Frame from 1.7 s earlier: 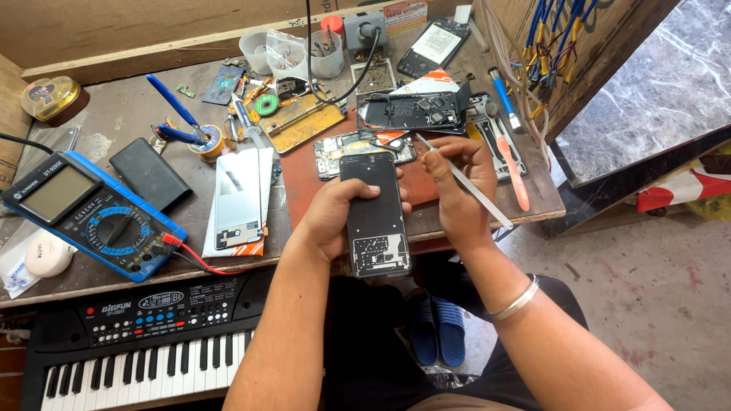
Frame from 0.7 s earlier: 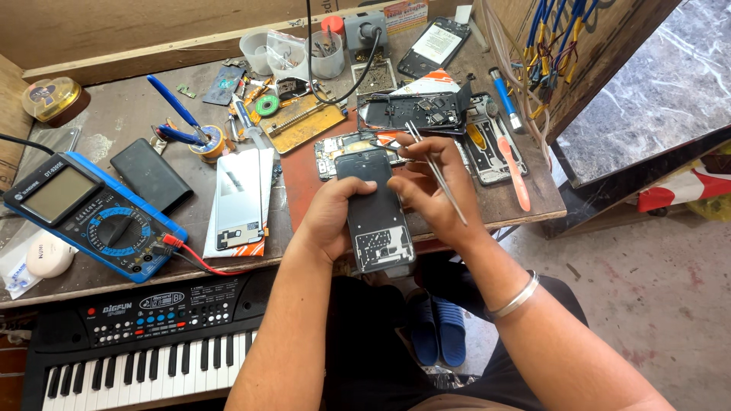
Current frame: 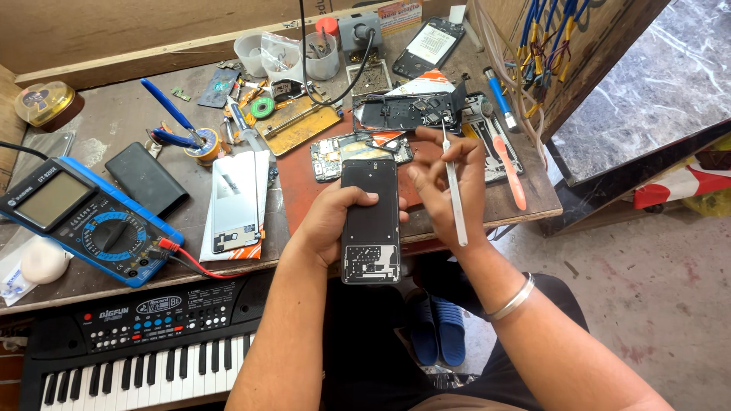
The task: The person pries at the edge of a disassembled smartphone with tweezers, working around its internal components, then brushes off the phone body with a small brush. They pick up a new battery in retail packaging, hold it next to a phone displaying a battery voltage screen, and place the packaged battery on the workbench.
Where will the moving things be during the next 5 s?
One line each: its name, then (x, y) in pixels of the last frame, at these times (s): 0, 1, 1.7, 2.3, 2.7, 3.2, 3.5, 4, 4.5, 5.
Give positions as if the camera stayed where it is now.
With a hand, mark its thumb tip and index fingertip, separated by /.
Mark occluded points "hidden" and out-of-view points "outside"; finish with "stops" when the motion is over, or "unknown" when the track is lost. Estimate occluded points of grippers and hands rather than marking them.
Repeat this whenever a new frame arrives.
black smartphone frame: (370, 221) (373, 228) (369, 225) (368, 223) (369, 221) (372, 223) (378, 224) (387, 228) (356, 222) (349, 217)
metal tweezers: (453, 188) (441, 193) (459, 188) (464, 193) (444, 194) (444, 195) (446, 196) (448, 201) (445, 197) (471, 196)
left hand: (368, 199)/(390, 181) (375, 208)/(395, 168) (369, 202)/(390, 186) (325, 153)/(389, 158) (331, 157)/(388, 159) (332, 161)/(389, 172) (341, 169)/(394, 175) (366, 174)/(399, 177) (320, 153)/(384, 175) (314, 148)/(387, 169)
right hand: (410, 165)/(443, 145) (402, 160)/(425, 166) (419, 157)/(445, 151) (460, 151)/(411, 154) (408, 172)/(404, 161) (409, 172)/(403, 165) (409, 173)/(404, 164) (404, 178)/(403, 164) (399, 180)/(394, 165) (430, 163)/(431, 156)

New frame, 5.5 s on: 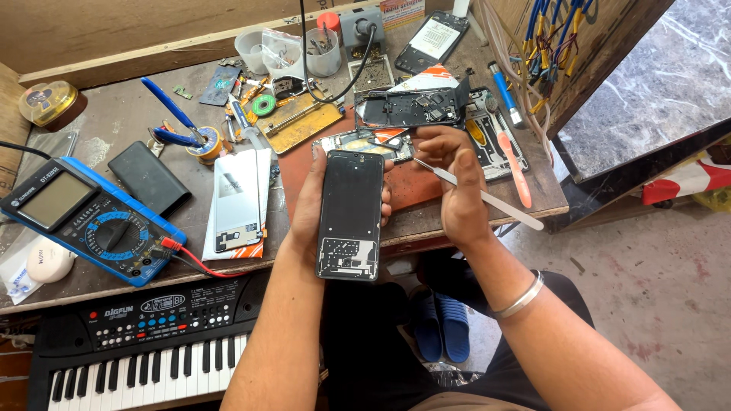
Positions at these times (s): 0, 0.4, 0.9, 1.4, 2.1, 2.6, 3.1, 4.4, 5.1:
black smartphone frame: (351, 215) (352, 215) (352, 217) (352, 216) (349, 215) (349, 214) (357, 212) (374, 217) (373, 221)
metal tweezers: (479, 193) (475, 199) (481, 195) (481, 194) (486, 188) (512, 170) (495, 146) (493, 165) (493, 165)
pink and white toothbrush: (514, 168) (514, 168) (514, 168) (514, 168) (514, 168) (514, 168) (514, 168) (406, 199) (390, 210)
left hand: (313, 145)/(390, 164) (309, 147)/(390, 167) (308, 153)/(392, 170) (308, 156)/(393, 167) (304, 154)/(386, 163) (304, 152)/(385, 163) (310, 156)/(378, 156) (326, 182)/(379, 164) (323, 186)/(378, 161)
right hand: (472, 143)/(424, 137) (445, 150)/(425, 151) (478, 150)/(427, 152) (483, 150)/(431, 161) (437, 177)/(435, 163) (509, 193)/(513, 168) (498, 184)/(514, 149) (423, 232)/(422, 201) (415, 241)/(416, 208)

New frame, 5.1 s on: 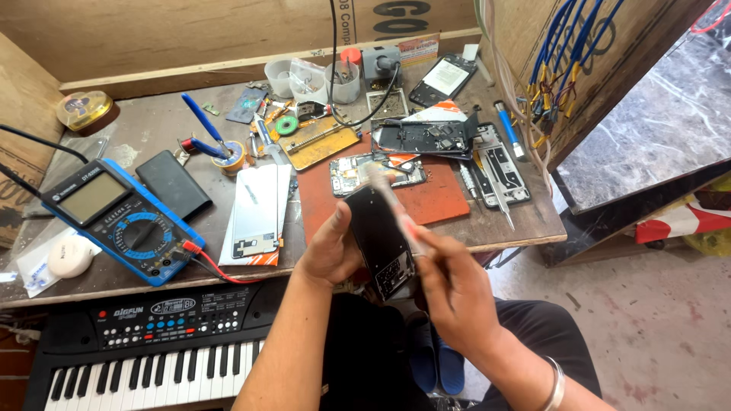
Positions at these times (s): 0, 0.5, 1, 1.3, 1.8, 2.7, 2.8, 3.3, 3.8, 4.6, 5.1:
black smartphone frame: (380, 240) (378, 238) (375, 238) (376, 238) (375, 238) (377, 240) (376, 239) (377, 239) (378, 239) (376, 240) (364, 236)
pink and white toothbrush: (405, 225) (394, 232) (396, 236) (395, 233) (411, 234) (406, 236) (408, 235) (399, 236) (404, 237) (412, 235) (428, 211)
left hand: (337, 203)/(388, 184) (340, 203)/(389, 188) (336, 207)/(388, 183) (335, 206)/(387, 188) (332, 201)/(385, 181) (337, 206)/(389, 181) (338, 206)/(390, 181) (337, 204)/(388, 180) (340, 206)/(388, 182) (339, 205)/(388, 192) (317, 187)/(381, 181)
right hand: (420, 261)/(423, 229) (413, 261)/(412, 231) (410, 265)/(409, 234) (417, 265)/(414, 235) (422, 269)/(418, 239) (425, 270)/(418, 240) (426, 271)/(419, 241) (418, 276)/(411, 245) (422, 273)/(414, 244) (423, 270)/(417, 242) (440, 251)/(429, 227)

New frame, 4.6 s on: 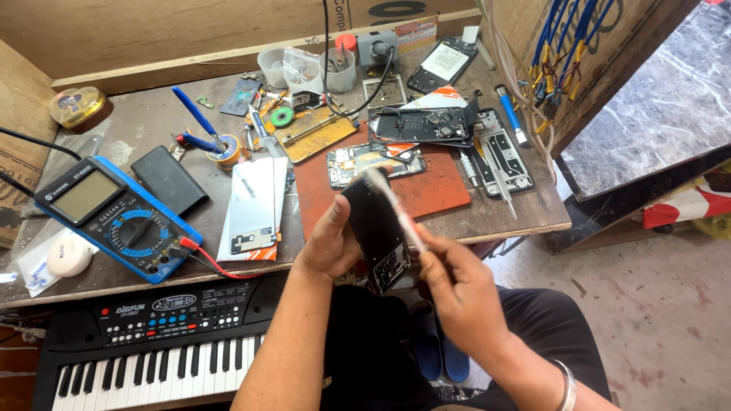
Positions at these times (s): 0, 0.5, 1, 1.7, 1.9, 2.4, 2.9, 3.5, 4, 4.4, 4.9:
black smartphone frame: (376, 232) (364, 227) (358, 229) (359, 231) (358, 232) (349, 227) (335, 220) (339, 222) (361, 224) (352, 218) (358, 228)
pink and white toothbrush: (409, 227) (425, 202) (380, 243) (395, 248) (422, 218) (411, 286) (399, 302) (470, 231) (392, 210) (439, 274) (402, 222)
left hand: (337, 198)/(388, 182) (314, 180)/(380, 171) (305, 175)/(381, 171) (313, 171)/(383, 175) (316, 169)/(385, 175) (294, 175)/(364, 167) (263, 197)/(321, 160) (268, 197)/(323, 163) (298, 186)/(354, 163) (287, 184)/(345, 159) (295, 187)/(355, 165)
right hand: (424, 260)/(418, 233) (441, 242)/(430, 217) (400, 264)/(392, 232) (426, 263)/(407, 247) (454, 252)/(429, 237) (441, 299)/(422, 276) (434, 315)/(419, 291) (482, 268)/(484, 244) (410, 238)/(408, 220) (456, 302)/(455, 285) (424, 253)/(418, 241)

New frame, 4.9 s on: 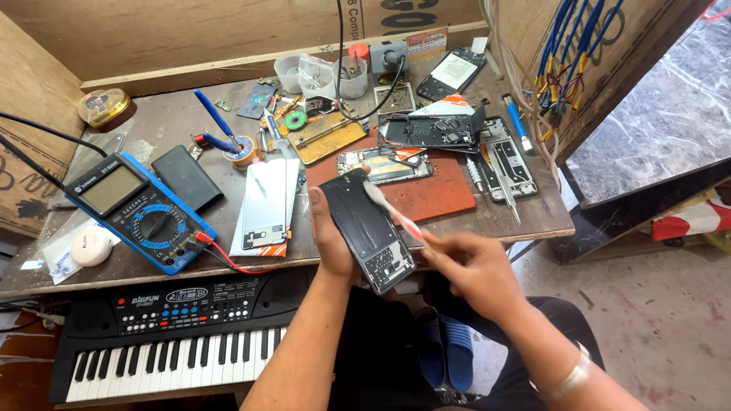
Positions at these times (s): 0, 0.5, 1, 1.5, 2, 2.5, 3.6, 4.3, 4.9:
black smartphone frame: (365, 229) (352, 224) (360, 223) (368, 221) (375, 195) (392, 177) (391, 181) (361, 198) (374, 205)
pink and white toothbrush: (409, 225) (507, 231) (515, 167) (509, 172) stops
replacement phone screen: (265, 203) (265, 203) (265, 203) (265, 203) (265, 203) (266, 196) (273, 198) (319, 194) hidden
left hand: (306, 188)/(364, 169) (288, 187)/(350, 163) (297, 187)/(355, 161) (305, 189)/(366, 161) (297, 193)/(347, 167) (278, 205)/(241, 188) (271, 196)/(229, 162) (344, 194)/(362, 194) (362, 202)/(376, 204)
right hand: (429, 257)/(424, 244) (528, 264)/(528, 260) (517, 185)/(521, 172) (412, 221)/(410, 213) (403, 194)/(386, 185) (418, 183)/(405, 170) (416, 188)/(404, 173) (388, 201)/(380, 188) (401, 197)/(383, 200)

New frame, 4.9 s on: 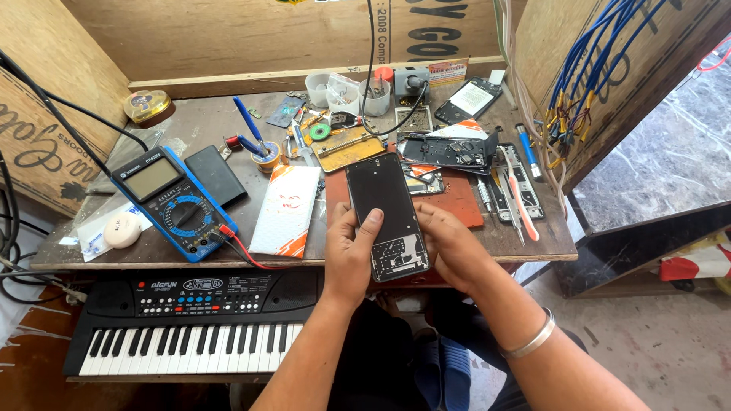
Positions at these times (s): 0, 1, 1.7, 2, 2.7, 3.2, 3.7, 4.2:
black smartphone frame: (386, 216) (349, 180) (365, 195) (362, 200) (360, 203) (363, 204) (369, 210) (438, 262)
replacement phone screen: hidden (461, 191) (432, 196) (400, 191) (387, 197) (384, 200) (390, 205) (479, 272)
left hand: (376, 212)/(388, 215) (343, 176)/(364, 163) (337, 187)/(387, 192) (338, 193)/(381, 181) (343, 198)/(386, 182) (343, 202)/(382, 186) (346, 201)/(398, 189) (422, 263)/(462, 221)
right hand: (413, 212)/(395, 213) (491, 202)/(444, 176) (432, 219)/(452, 179) (396, 223)/(420, 176) (388, 229)/(407, 184) (385, 232)/(404, 183) (395, 241)/(417, 187) (472, 308)/(515, 254)

